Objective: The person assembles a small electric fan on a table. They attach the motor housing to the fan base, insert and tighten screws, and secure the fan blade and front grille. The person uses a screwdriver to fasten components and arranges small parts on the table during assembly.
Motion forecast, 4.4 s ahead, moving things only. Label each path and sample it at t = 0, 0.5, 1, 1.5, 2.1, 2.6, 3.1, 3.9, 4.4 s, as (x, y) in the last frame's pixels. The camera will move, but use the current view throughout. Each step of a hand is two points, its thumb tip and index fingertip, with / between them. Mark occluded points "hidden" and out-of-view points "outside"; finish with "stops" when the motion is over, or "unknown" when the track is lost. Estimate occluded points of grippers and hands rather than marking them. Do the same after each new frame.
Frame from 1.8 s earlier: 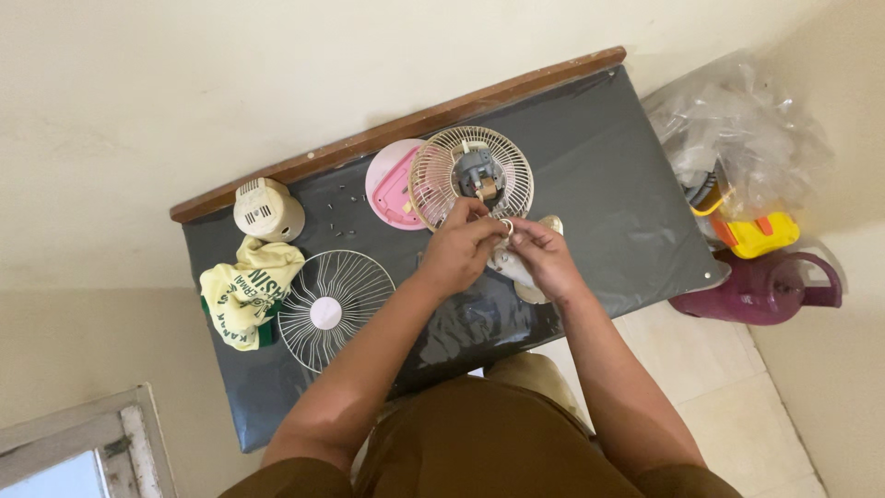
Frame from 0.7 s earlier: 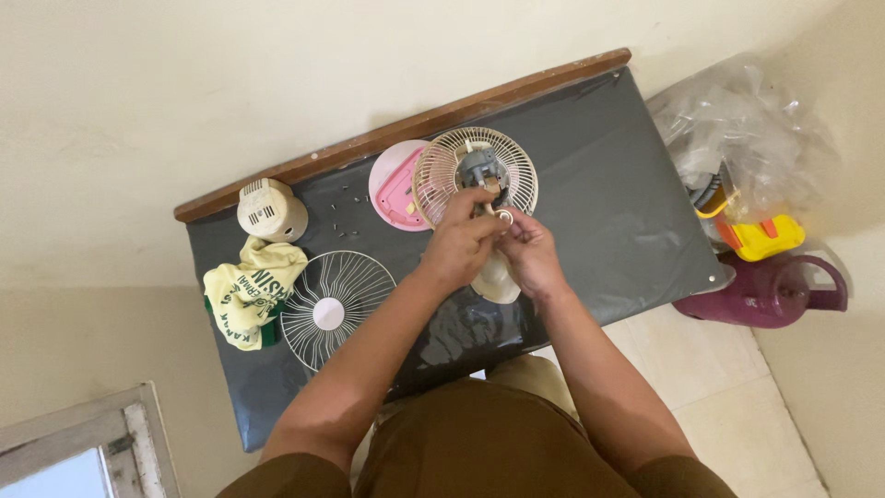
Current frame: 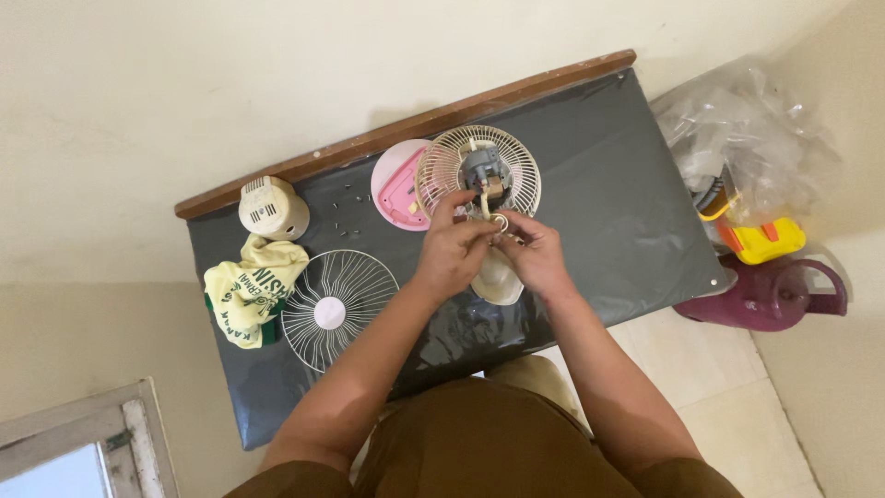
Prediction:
right hand: (496, 239)/(495, 215) (502, 230)/(505, 205) (506, 225)/(512, 203) (505, 226)/(509, 204) (505, 228)/(509, 206) (505, 231)/(506, 209) stops

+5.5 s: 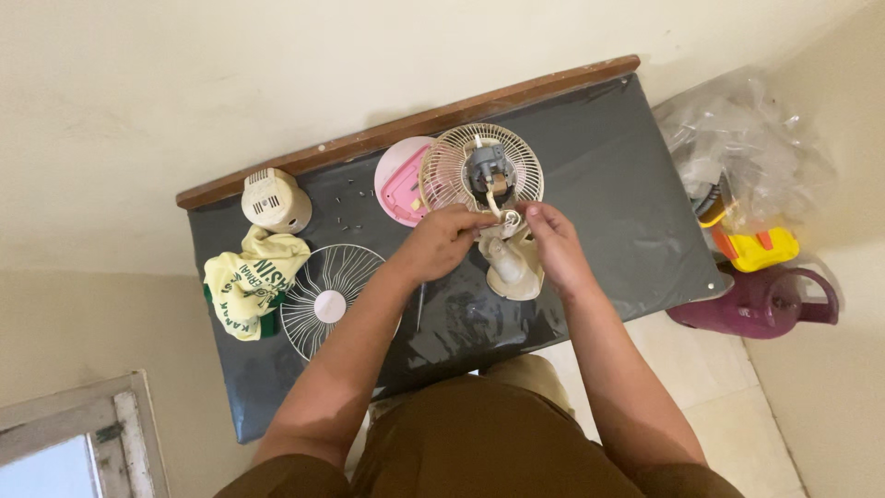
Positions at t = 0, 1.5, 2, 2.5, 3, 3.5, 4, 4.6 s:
cream plastic fan base: (513, 268) (515, 266) (510, 267) (512, 266) (510, 267) (506, 265) (506, 269) (482, 260)
left hand: (477, 231)/(495, 218) (514, 203)/(524, 186) (499, 205)/(509, 180) (488, 213)/(492, 200) (483, 214)/(480, 208) (469, 219)/(475, 206) (481, 233)/(485, 220) (477, 213)/(477, 208)
right hand: (532, 206)/(514, 206) (516, 218)/(507, 207) (494, 241)/(513, 179) (490, 240)/(485, 219) (489, 240)/(488, 217) (487, 240)/(490, 215) (490, 238)/(494, 217) (483, 218)/(492, 198)

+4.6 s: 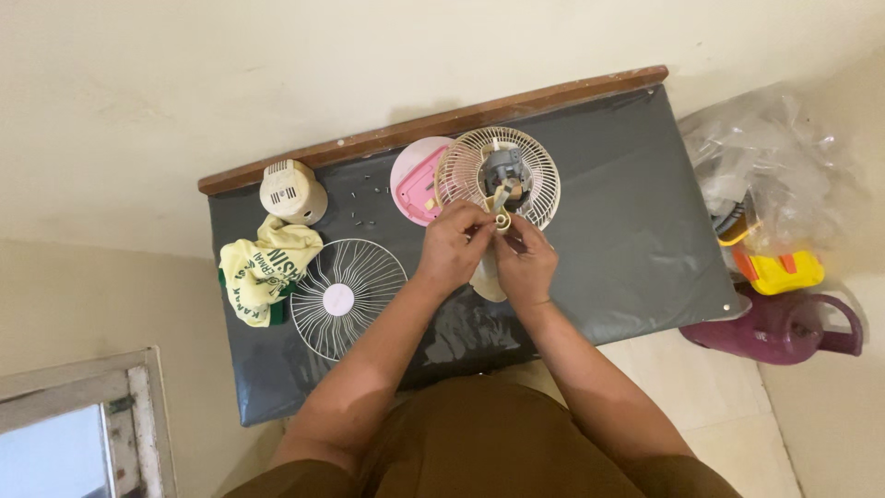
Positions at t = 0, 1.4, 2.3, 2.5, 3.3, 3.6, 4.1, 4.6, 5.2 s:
left hand: (490, 226)/(490, 220) (496, 228)/(494, 220) (489, 231)/(491, 224) (488, 230)/(490, 225) (495, 231)/(490, 227) (493, 235)/(490, 231) (492, 234)/(490, 230) (490, 234)/(488, 227) (376, 197)/(376, 196)
right hand: (496, 230)/(506, 210) (515, 213)/(509, 197) (496, 239)/(501, 199) (500, 239)/(520, 186) (501, 225)/(507, 192) (510, 218)/(507, 192) (500, 241)/(505, 195) (498, 238)/(501, 199) (503, 233)/(505, 194)

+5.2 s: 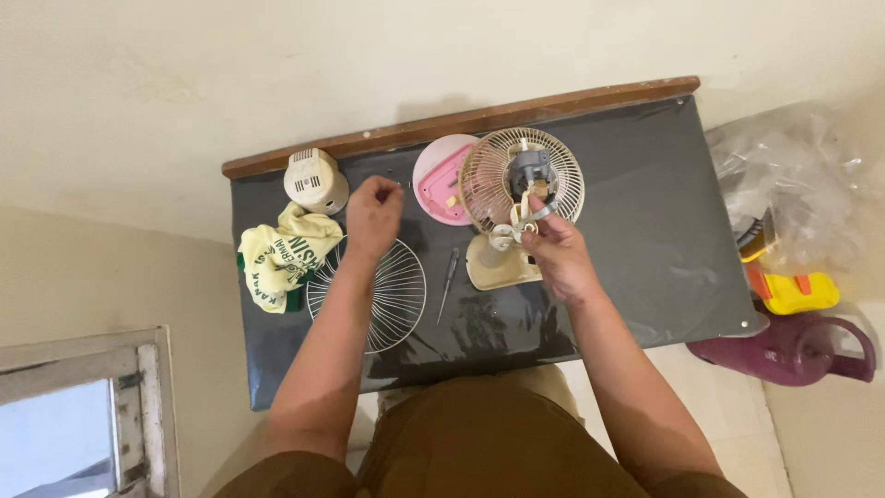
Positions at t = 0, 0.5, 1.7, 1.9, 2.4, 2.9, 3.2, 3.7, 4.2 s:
small metal screw: hidden hidden hidden hidden hidden hidden (382, 217) (466, 207) (522, 229)
left hand: (398, 191)/(398, 190) (376, 206)/(368, 203) (399, 210)/(402, 209) (381, 214)/(386, 209) (388, 219)/(393, 215) (376, 214)/(387, 207) (383, 214)/(384, 206) (469, 212)/(470, 203) (518, 236)/(520, 228)

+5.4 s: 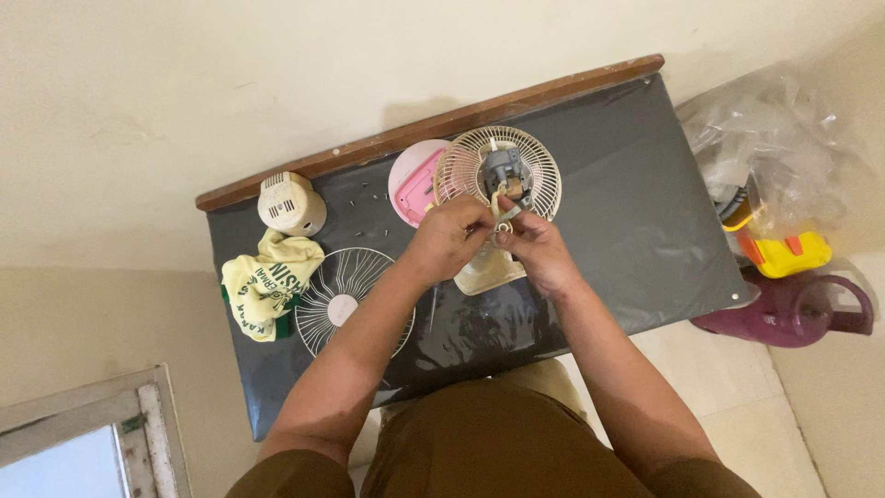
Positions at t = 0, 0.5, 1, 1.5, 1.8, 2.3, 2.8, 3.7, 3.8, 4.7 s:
blue-handled screwdriver: (434, 297) (434, 297) (434, 297) (434, 297) (429, 289) (452, 206) (469, 215) (465, 213) stops
left hand: (489, 232)/(489, 224) (491, 233)/(489, 225) (489, 229)/(490, 212) (447, 272)/(431, 255) (443, 261)/(432, 255) (437, 187)/(429, 157) (464, 197)/(459, 163) (459, 194)/(451, 162) (458, 193)/(448, 163) (452, 189)/(442, 164)

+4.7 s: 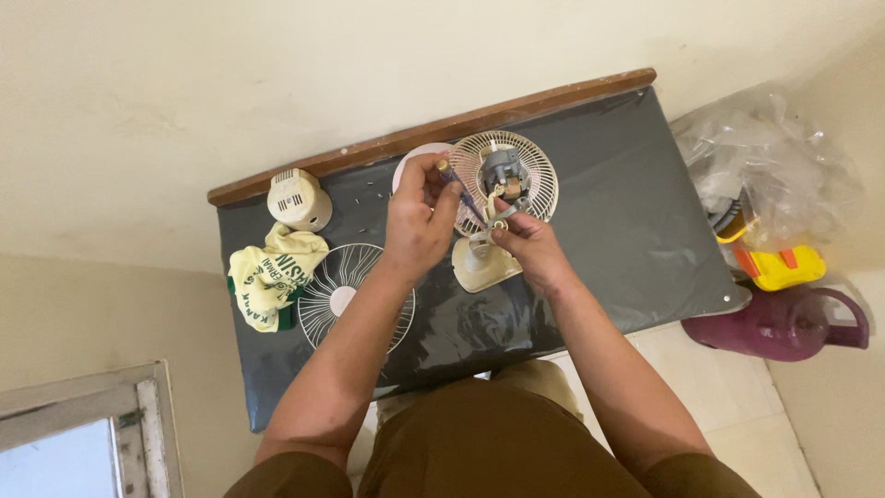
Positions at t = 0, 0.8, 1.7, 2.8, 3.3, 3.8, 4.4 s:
left hand: (455, 187)/(446, 163) (453, 184)/(443, 161) (448, 185)/(437, 163) (458, 188)/(445, 161) (462, 192)/(448, 165) (462, 193)/(450, 164) (470, 181)/(481, 155)

